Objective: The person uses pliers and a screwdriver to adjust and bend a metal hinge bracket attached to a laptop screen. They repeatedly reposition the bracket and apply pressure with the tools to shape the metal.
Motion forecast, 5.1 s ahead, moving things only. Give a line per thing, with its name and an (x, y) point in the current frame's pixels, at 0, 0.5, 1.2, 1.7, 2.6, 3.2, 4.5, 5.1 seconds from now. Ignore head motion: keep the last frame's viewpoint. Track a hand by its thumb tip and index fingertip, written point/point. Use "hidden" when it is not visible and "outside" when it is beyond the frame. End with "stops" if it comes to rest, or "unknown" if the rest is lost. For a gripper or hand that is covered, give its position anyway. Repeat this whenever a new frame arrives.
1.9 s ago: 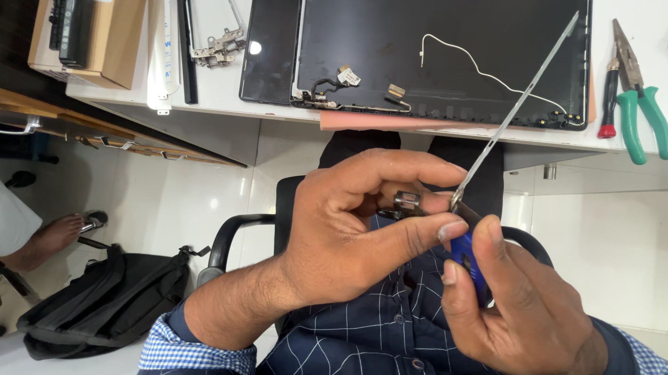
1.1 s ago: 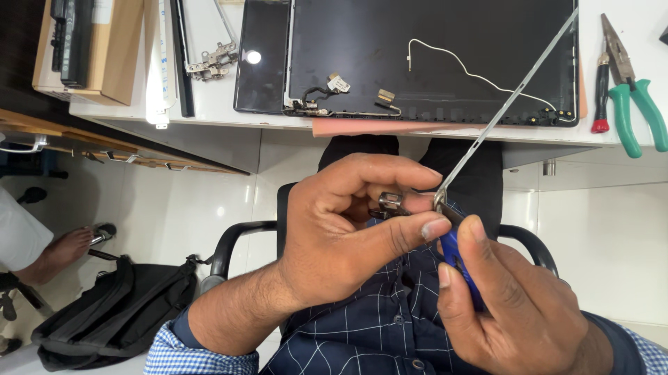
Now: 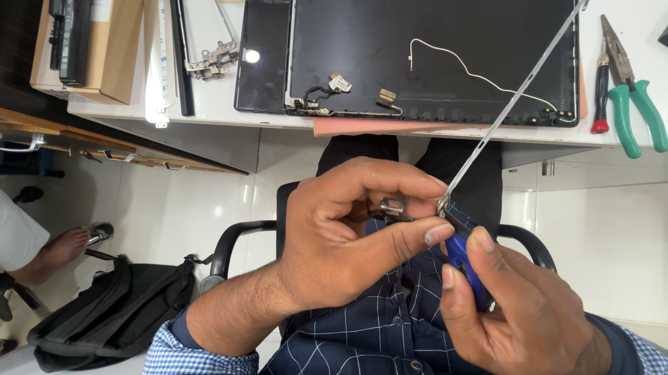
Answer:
metal laptop hinge bracket with long arm: (480, 147) (480, 147) (486, 153) (481, 148) (470, 148) (468, 157) (474, 147) (475, 145)
blue utility knife: (466, 265) (465, 261) (482, 259) (474, 259) (463, 252) (460, 255) (469, 252) (469, 254)
left hand: (431, 233)/(425, 195) (434, 236)/(432, 198) (424, 232)/(414, 186) (426, 234)/(414, 193) (429, 230)/(424, 182) (434, 238)/(437, 188) (416, 233)/(408, 186) (420, 231)/(414, 184)
right hand: (451, 264)/(481, 228) (451, 260)/(483, 223) (470, 271)/(504, 221) (458, 266)/(488, 223) (459, 269)/(476, 219) (467, 285)/(472, 232) (469, 272)/(486, 216) (458, 266)/(481, 218)

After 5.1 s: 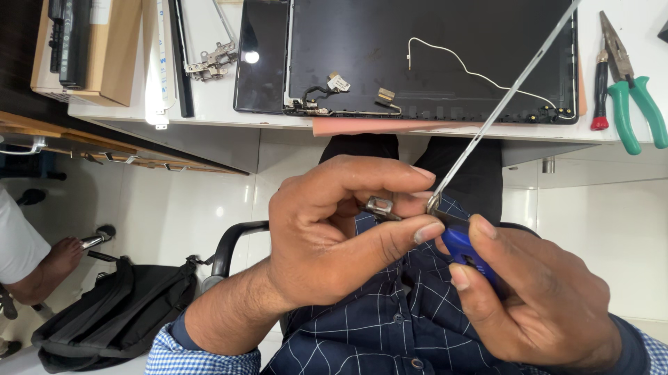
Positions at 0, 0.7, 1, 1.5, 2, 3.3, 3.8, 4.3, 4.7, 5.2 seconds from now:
metal laptop hinge bracket with long arm: (473, 144) (478, 146) (485, 165) (488, 181) (489, 187) (489, 209) (492, 204) (495, 190) stops
blue utility knife: (469, 252) (477, 254) (482, 254) (476, 255) (470, 252) (478, 274) (483, 271) (478, 270) (471, 280) (478, 265)
left hand: (419, 230)/(412, 183) (422, 233)/(416, 180) (408, 223)/(408, 164) (410, 227)/(416, 169) (416, 232)/(420, 175) (412, 246)/(423, 185) (417, 238)/(427, 208) (421, 233)/(426, 210) (425, 239)/(418, 225) (418, 236)/(423, 213)
right hand: (458, 264)/(480, 216) (468, 263)/(493, 218) (472, 264)/(497, 222) (470, 265)/(491, 228) (467, 272)/(487, 236) (475, 285)/(492, 240) (472, 281)/(490, 231) (478, 288)/(493, 229) (476, 303)/(491, 226) (474, 281)/(496, 223)

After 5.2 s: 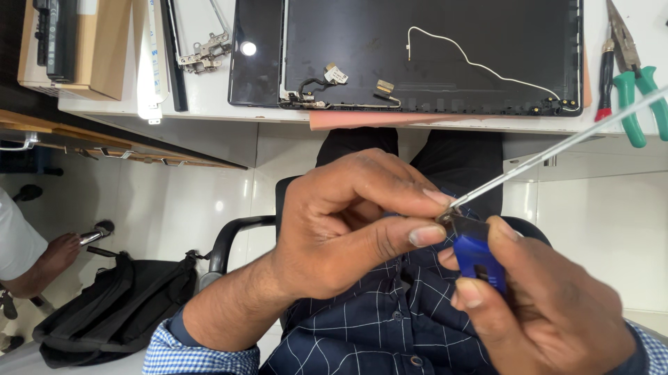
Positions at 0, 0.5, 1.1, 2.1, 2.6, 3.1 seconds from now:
metal laptop hinge bracket with long arm: (499, 180) (489, 219) (481, 206) (486, 194) (485, 174) (479, 169)
blue utility knife: (479, 261) (492, 271) (499, 259) (498, 257) (508, 249) (495, 244)
left hand: (418, 233)/(423, 210) (412, 240)/(426, 222) (420, 229)/(430, 197) (423, 226)/(432, 207) (418, 216)/(426, 194) (413, 208)/(424, 180)
right hand: (474, 278)/(498, 218) (490, 287)/(485, 232) (493, 280)/(489, 220) (517, 279)/(494, 217) (507, 270)/(512, 204) (479, 247)/(500, 202)

